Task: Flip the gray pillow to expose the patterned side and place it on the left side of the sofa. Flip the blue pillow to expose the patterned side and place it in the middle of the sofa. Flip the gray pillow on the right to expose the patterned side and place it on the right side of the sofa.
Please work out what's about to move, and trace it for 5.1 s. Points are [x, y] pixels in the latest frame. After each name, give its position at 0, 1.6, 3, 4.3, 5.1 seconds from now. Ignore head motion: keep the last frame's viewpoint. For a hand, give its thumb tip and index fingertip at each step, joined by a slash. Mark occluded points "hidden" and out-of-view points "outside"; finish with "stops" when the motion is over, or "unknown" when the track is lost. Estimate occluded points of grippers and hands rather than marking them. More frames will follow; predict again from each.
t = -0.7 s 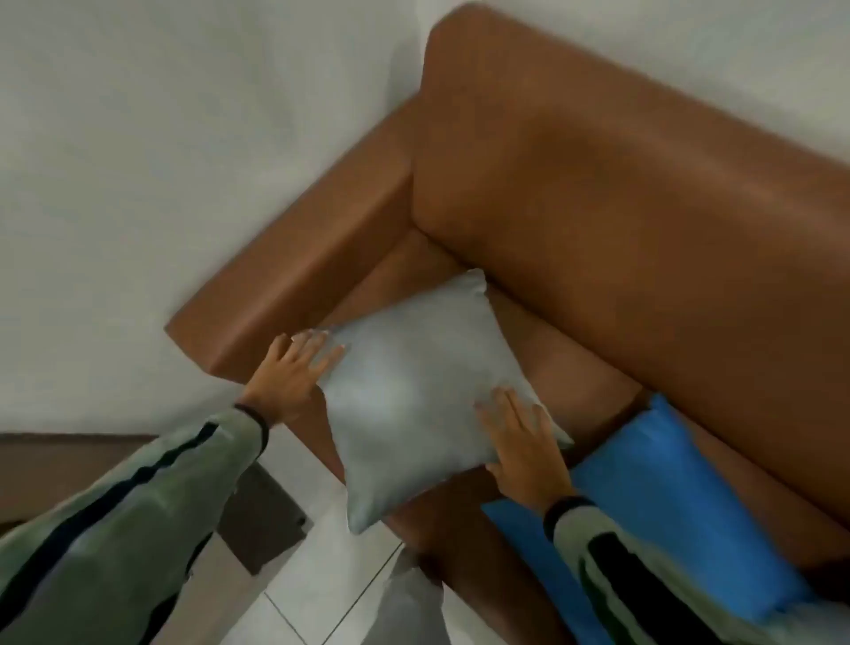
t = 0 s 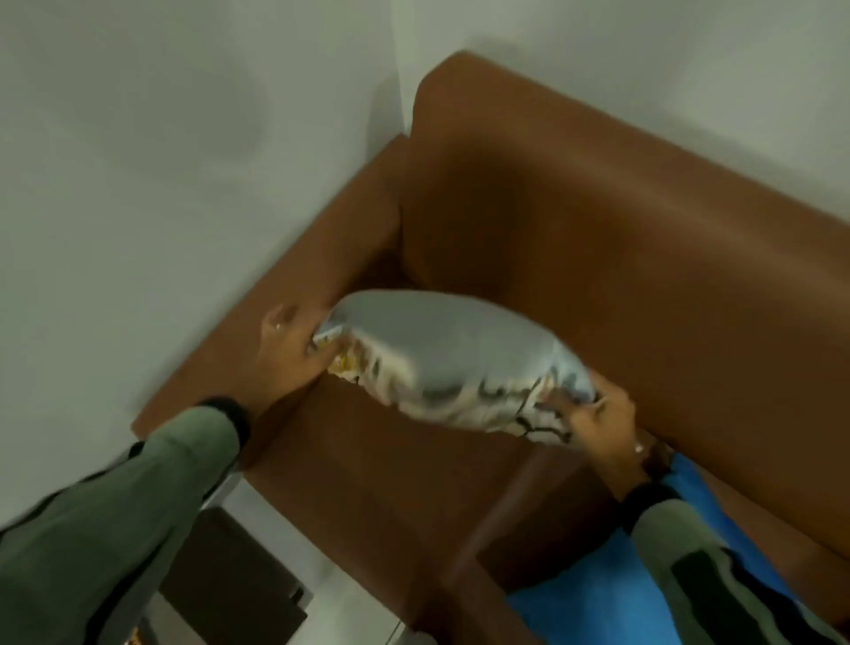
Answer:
floral pillow with gray back: [452, 362] [595, 371] stops
blue pillow with fan pattern: [631, 585] outside [817, 587] [815, 521] outside
left hand: [339, 335]/[330, 324] outside/[587, 612] [617, 587]/[598, 483] [672, 557]/[683, 507] outside
right hand: [540, 394]/[550, 392] outside outside outside outside

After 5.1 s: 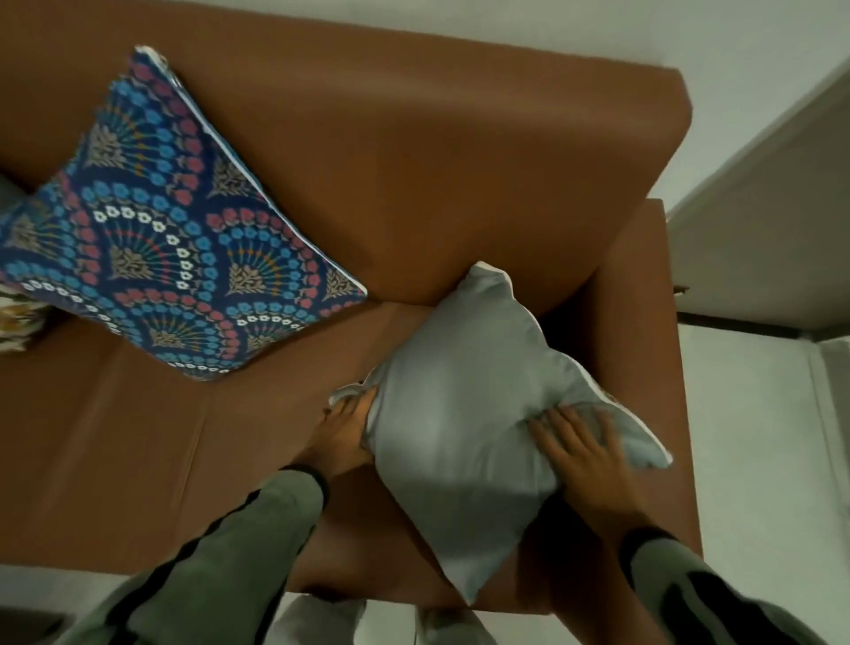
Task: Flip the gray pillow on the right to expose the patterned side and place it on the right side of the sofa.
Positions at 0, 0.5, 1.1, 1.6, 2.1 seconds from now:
blue pillow with fan pattern: [166, 233] [166, 233] [166, 233] [152, 232] [136, 247]
floral pillow with gray back: [478, 419] [485, 343] [488, 275] [480, 264] [484, 275]
left hand: [387, 452]/[375, 382] [353, 413]/[321, 325] [383, 279]/[353, 215] [284, 300]/[297, 201] [199, 332]/[209, 279]
right hand: [564, 460]/[543, 421] [578, 320]/[563, 316] [589, 268]/[578, 275] [420, 269]/[413, 226] [434, 272]/[416, 233]

